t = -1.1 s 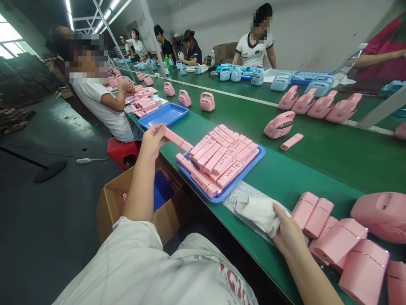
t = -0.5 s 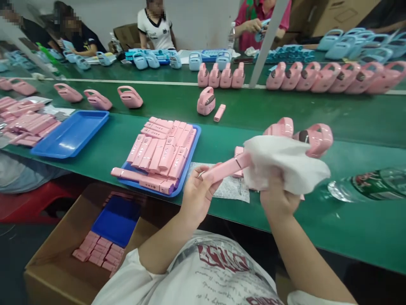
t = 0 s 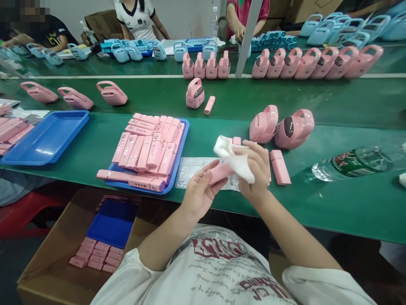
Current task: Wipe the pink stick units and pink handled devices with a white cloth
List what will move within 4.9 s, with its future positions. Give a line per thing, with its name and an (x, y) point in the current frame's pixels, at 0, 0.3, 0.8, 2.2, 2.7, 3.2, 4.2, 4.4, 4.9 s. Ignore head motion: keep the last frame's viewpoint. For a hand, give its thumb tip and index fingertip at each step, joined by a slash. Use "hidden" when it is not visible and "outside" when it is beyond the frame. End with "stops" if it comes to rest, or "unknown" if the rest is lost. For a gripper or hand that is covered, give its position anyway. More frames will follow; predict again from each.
white cloth: (233, 159) (243, 148) hidden (267, 151) (246, 164) (267, 162) hidden hidden hidden
pink stick unit: (221, 172) (236, 167) (237, 178) (222, 180) (223, 187) (220, 180) (239, 153) (241, 148) (241, 148)
left hand: (213, 169)/(218, 163) (223, 173)/(235, 173) (230, 180)/(239, 182) (217, 172)/(237, 176) (225, 171)/(233, 187) (217, 164)/(245, 173) (228, 172)/(227, 161) (168, 169)/(167, 160) (162, 158)/(151, 158)
right hand: (239, 166)/(231, 156) (259, 149)/(244, 144) unknown

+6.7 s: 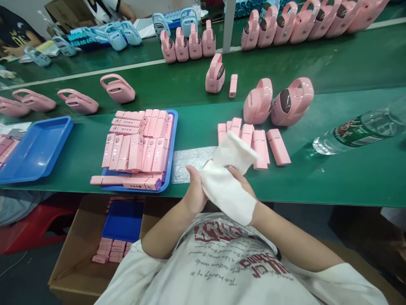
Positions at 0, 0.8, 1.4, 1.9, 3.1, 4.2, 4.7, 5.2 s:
white cloth: (228, 178) (224, 183) (274, 156) (268, 164) (257, 162) hidden hidden hidden
pink stick unit: hidden hidden (229, 174) (222, 169) (230, 172) hidden (295, 146) (295, 146)
pink handled device: (118, 88) (118, 88) (118, 88) (118, 88) (118, 88) (118, 88) (139, 88) (148, 86)
left hand: (187, 163)/(232, 163) (204, 156)/(229, 173) (218, 162)/(240, 176) (219, 162)/(235, 173) (230, 168)/(246, 174) (168, 122)/(169, 113) (139, 82)/(133, 77) (141, 78)/(143, 73)
right hand: (220, 166)/(227, 162) (224, 177)/(227, 176) (250, 170)/(257, 158) (283, 153)/(275, 151) (263, 152)/(254, 151) unknown

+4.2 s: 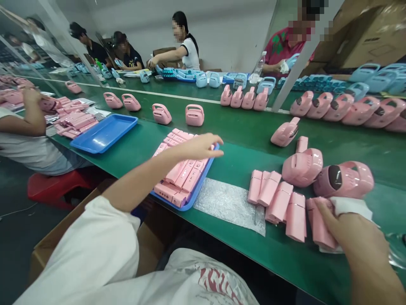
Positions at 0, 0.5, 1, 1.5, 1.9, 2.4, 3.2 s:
white cloth: hidden hidden hidden (326, 248) (289, 241) (256, 214) (254, 214)
pink handled device: (195, 114) (198, 114) (206, 115) (236, 183) (236, 208) (235, 205) (234, 203)
left hand: (221, 154)/(221, 146) (201, 112)/(198, 108) (206, 111)/(208, 108) (226, 175)/(226, 182) (224, 225)/(243, 207) (217, 223)/(238, 195) (216, 220)/(240, 195)

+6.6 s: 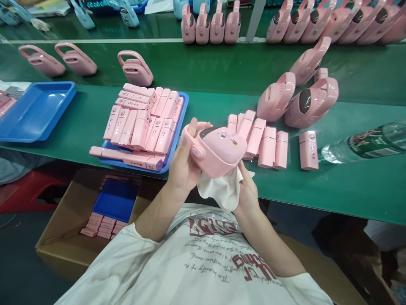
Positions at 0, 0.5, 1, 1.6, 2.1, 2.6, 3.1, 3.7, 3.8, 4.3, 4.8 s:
white cloth: (222, 186) (233, 163) (259, 160) (227, 170) (235, 129) (217, 152) (219, 147) (218, 150) (217, 150) (218, 149) (222, 178)
pink handled device: (216, 149) (213, 154) (212, 157) (215, 145) (199, 113) (216, 78) (199, 63) (184, 50) (185, 50) (203, 50) (203, 50)
pink handled device: (135, 69) (135, 69) (135, 69) (135, 69) (135, 69) (135, 69) (135, 69) (135, 69) (135, 69) (165, 45) (207, 135)
right hand: (240, 159)/(229, 159) (212, 177)/(217, 161) (235, 163)/(220, 159) (233, 140)/(223, 139) (245, 110)/(234, 112) (215, 149)/(207, 150) (219, 140)/(206, 145) (214, 144)/(206, 151) (213, 145)/(208, 157) (214, 143)/(209, 152) (231, 181)/(217, 182)

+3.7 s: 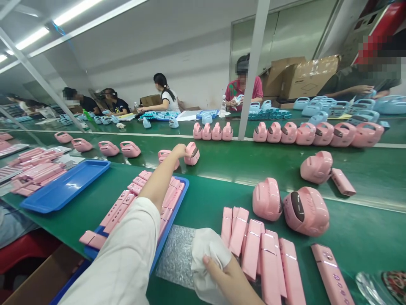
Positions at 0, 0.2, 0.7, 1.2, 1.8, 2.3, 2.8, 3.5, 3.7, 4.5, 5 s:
white cloth: (209, 261) (209, 262) (208, 262) outside outside outside (205, 304) (231, 273) (245, 259) (186, 295) (204, 259)
pink stick unit: (239, 230) (239, 230) (239, 230) (239, 230) (237, 236) (229, 197) (216, 164) (205, 187) stops
pink handled device: (191, 153) (192, 154) (202, 159) stops
pink handled device: (167, 158) (167, 158) (172, 161) (189, 246) (186, 248) (186, 248) (186, 248) (181, 251) (180, 266) (180, 256) (182, 254)
left hand: (191, 152)/(188, 150) (191, 154)/(188, 151) (171, 160)/(171, 157) (189, 238)/(188, 241) (258, 231)/(246, 215) (234, 188)/(236, 185) (229, 162)/(225, 157) (198, 286)/(183, 281) (180, 296)/(186, 281) (171, 274)/(180, 235) (183, 290)/(192, 258)
right hand: (203, 255)/(198, 256) (202, 256)/(199, 268) (202, 257)/(199, 263) outside outside outside outside (235, 247)/(234, 236) (230, 257)/(232, 231) outside/(186, 255) (184, 280)/(188, 242)

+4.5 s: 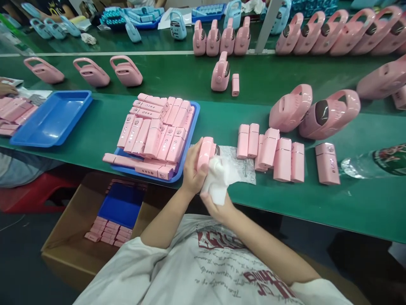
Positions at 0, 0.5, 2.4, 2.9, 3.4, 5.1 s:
white cloth: (219, 177) (230, 157) (248, 220) (248, 193) (249, 158) (257, 180)
pink handled device: (207, 157) (208, 157) (217, 185) (223, 193) (229, 201) (225, 168)
left hand: (206, 165)/(206, 140) (217, 175)/(218, 158) (175, 183)/(221, 170) unknown
right hand: (199, 191)/(213, 156) (215, 170)/(210, 149) (216, 222)/(215, 214) unknown

